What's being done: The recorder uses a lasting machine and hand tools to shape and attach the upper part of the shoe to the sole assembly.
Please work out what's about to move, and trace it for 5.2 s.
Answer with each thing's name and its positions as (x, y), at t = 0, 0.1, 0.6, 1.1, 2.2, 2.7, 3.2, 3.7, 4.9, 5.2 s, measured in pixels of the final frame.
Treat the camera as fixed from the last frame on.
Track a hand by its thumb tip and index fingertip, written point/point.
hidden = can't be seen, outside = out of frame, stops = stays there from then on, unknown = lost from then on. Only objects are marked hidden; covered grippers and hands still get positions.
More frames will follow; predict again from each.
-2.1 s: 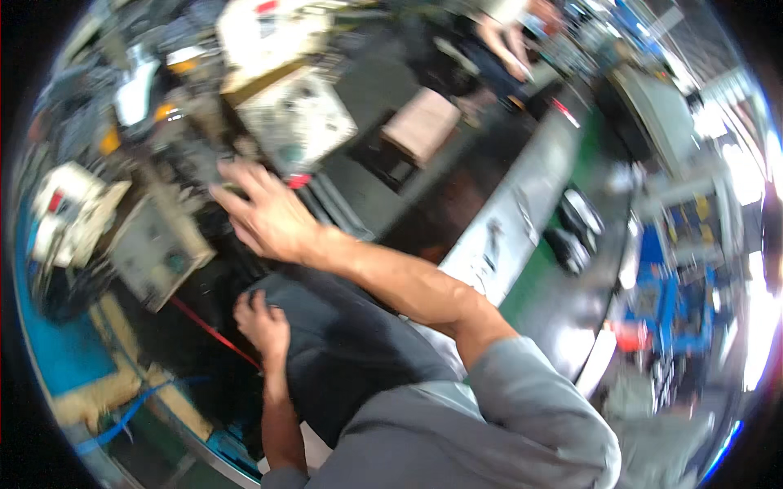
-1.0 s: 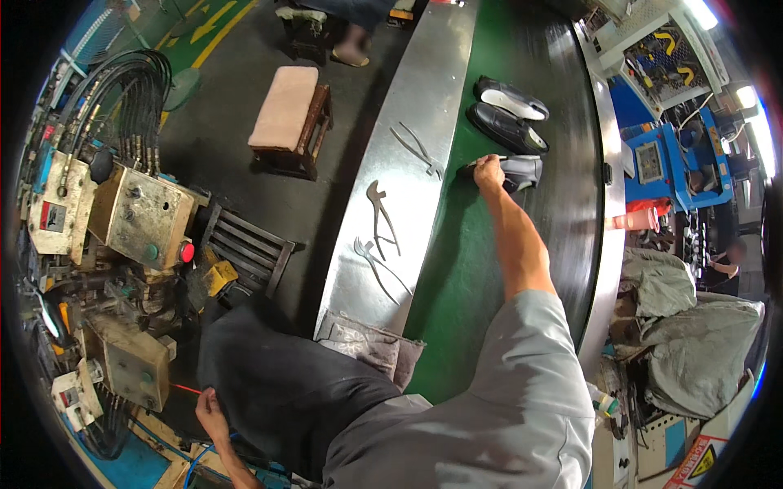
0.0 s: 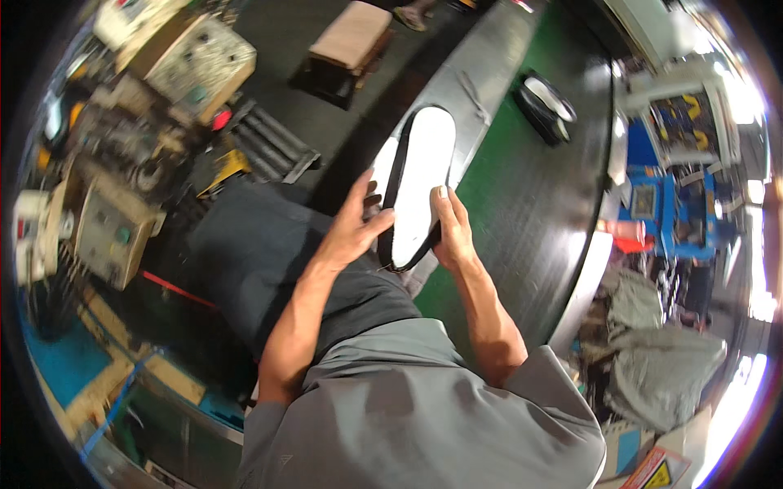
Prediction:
black shoe with white insole: (417, 186) (386, 179) (281, 262) (250, 291) (273, 267) (285, 258) (303, 248) (281, 232) (72, 115) (50, 141)
black shoe with white insole: hidden hidden hidden hidden hidden hidden hidden hidden (83, 205) (130, 295)
left hand: (391, 213)/(373, 174) (378, 204)/(354, 168) (291, 295)/(275, 259) (222, 252)/(219, 214) (252, 220)/(249, 198) (256, 227)/(252, 207) (304, 274)/(285, 252) (271, 240)/(257, 223) (73, 251)/(87, 209) (130, 343)/(139, 296)
right hand: (439, 191)/(426, 186) (412, 181)/(398, 187) (308, 237)/(319, 247) (247, 264)/(240, 212) (258, 242)/(251, 195) (264, 225)/(257, 196) (335, 255)/(335, 227) (335, 284)/(296, 261) (124, 157)/(97, 129) (108, 159)/(92, 127)

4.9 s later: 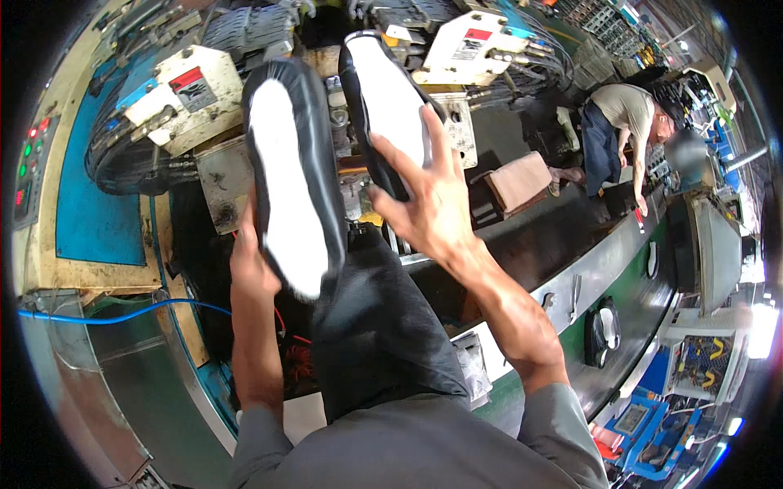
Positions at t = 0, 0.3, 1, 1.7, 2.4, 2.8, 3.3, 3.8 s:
black shoe with white insole: (389, 110) (357, 90) (339, 66) hidden hidden hidden hidden hidden
black shoe with white insole: (291, 177) (265, 289) (342, 298) (365, 257) (371, 317) (411, 343) (416, 341) (409, 342)
silver lasting pliers: (517, 344) (517, 344) (517, 344) (517, 344) (517, 344) (517, 344) (515, 333) (491, 336)
left hand: (255, 217)/(279, 175) (249, 341)/(259, 285) (312, 332)/(325, 284) (351, 285)/(337, 244) (365, 340)/(334, 304) (359, 358)/(356, 333) (408, 357)/(392, 326) (423, 318)/(407, 301)
right hand: (383, 197)/(380, 142) (340, 159)/(348, 110) (317, 136)/(321, 85) (333, 102)/(342, 59) (399, 364)/(398, 313) (466, 327)/(461, 299) (501, 335)/(521, 332) (485, 347)/(478, 354)

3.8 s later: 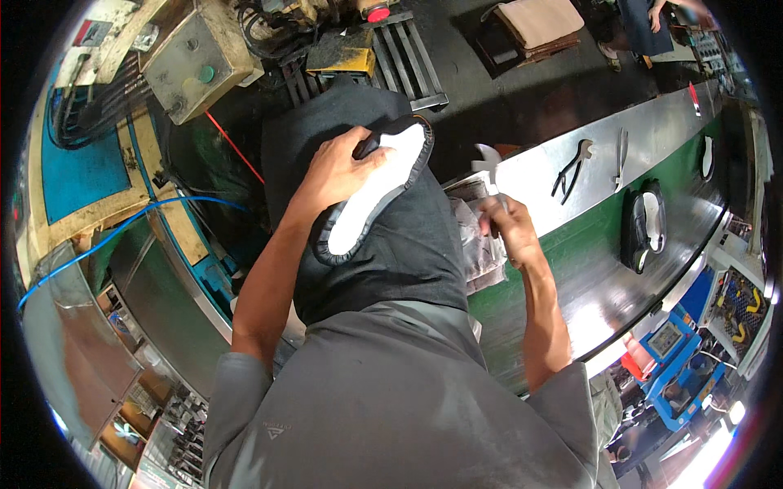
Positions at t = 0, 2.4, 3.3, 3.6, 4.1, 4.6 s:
black shoe with white insole: (374, 189) (377, 204) (371, 213) (373, 175) (326, 204) (310, 212)
silver lasting pliers: (492, 181) (452, 166) (444, 156) (442, 182) (411, 189) (419, 124)
left hand: (388, 154)/(370, 137) (394, 207)/(387, 161) (386, 223)/(411, 165) (313, 158)/(304, 135) (356, 206)/(323, 178) (370, 232)/(323, 178)
right hand: (490, 201)/(483, 211) (428, 199)/(440, 202) (446, 185)/(449, 147) (427, 200)/(427, 213) (420, 211)/(433, 211) (410, 153)/(422, 134)

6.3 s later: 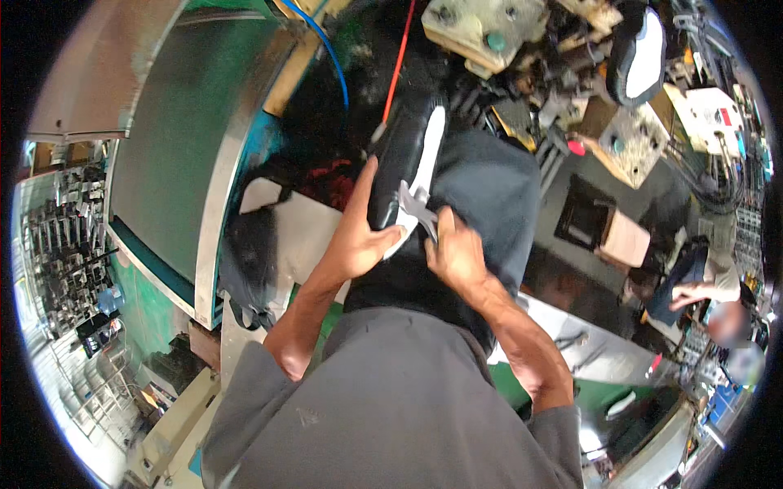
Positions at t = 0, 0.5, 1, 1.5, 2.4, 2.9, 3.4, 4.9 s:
black shoe with white insole: (637, 55) (637, 55) (637, 55) (655, 79) (517, 237) (530, 241) (530, 239) (295, 30)
black shoe with white insole: (409, 171) (190, 78) (236, 22) (236, 22) (236, 22) (236, 22) (236, 22) hidden
silver lasting pliers: (420, 213) (513, 237) (538, 245) (573, 288) (511, 269) (539, 277) (505, 266) (510, 337)
left hand: (400, 229)/(373, 160) (207, 101)/(193, 85) (520, 20)/(520, 21) (631, 94)/(638, 37) (478, 264)/(489, 200) (498, 246)/(489, 201) (478, 265)/(485, 205) (331, 82)/(334, 67)
right hand: (435, 238)/(441, 226) (487, 253)/(489, 247) (510, 244)/(500, 239) (545, 291)/(544, 281) (508, 290)/(527, 268) (516, 291)/(523, 301) (494, 287)/(501, 293) (508, 351)/(516, 351)

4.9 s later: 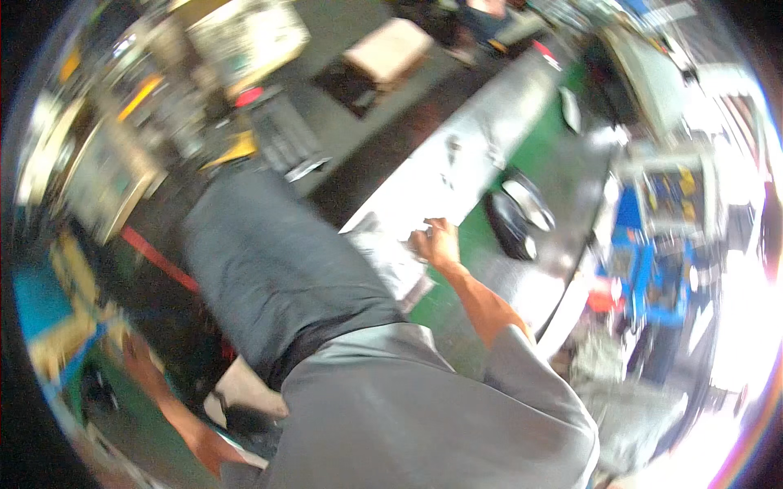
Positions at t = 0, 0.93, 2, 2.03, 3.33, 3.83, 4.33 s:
black shoe with white insole: (509, 226) (534, 250) (261, 291) (265, 290) (231, 302) (222, 302) (254, 277)
left hand: (144, 315)/(136, 305) (284, 200)/(285, 183) (287, 278)/(273, 233) (287, 279)/(275, 234) (233, 243)/(231, 205) (236, 253)/(235, 213) (255, 233)/(257, 195)
right hand: (451, 233)/(457, 223) (500, 254)/(512, 252) (326, 245)/(325, 220) (329, 247)/(327, 220) (251, 261)/(247, 201) (270, 250)/(254, 195) (283, 244)/(264, 177)

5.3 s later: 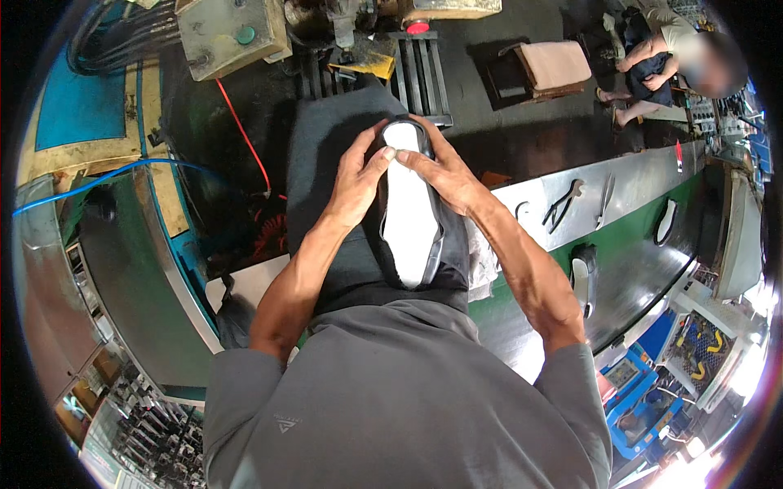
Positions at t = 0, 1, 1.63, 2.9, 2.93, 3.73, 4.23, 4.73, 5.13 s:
black shoe with white insole: (410, 204) (414, 170) (422, 91) outside outside hidden hidden hidden hidden
black shoe with white insole: (582, 280) (582, 280) (582, 280) (582, 280) (582, 280) (582, 280) (582, 280) (569, 295) (565, 245)
left hand: (392, 150)/(389, 126) (390, 175)/(370, 138) (335, 96)/(330, 84) (325, 118)/(317, 105) (325, 118)/(317, 104) (325, 112)/(321, 98) (290, 113)/(287, 100) (375, 134)/(382, 116) (516, 238)/(516, 194)
right hand: (398, 155)/(409, 121) (419, 257)/(403, 208) (425, 221)/(416, 147) outside outside outside (542, 277)/(560, 268) (547, 297)/(572, 294) (539, 247)/(531, 234)

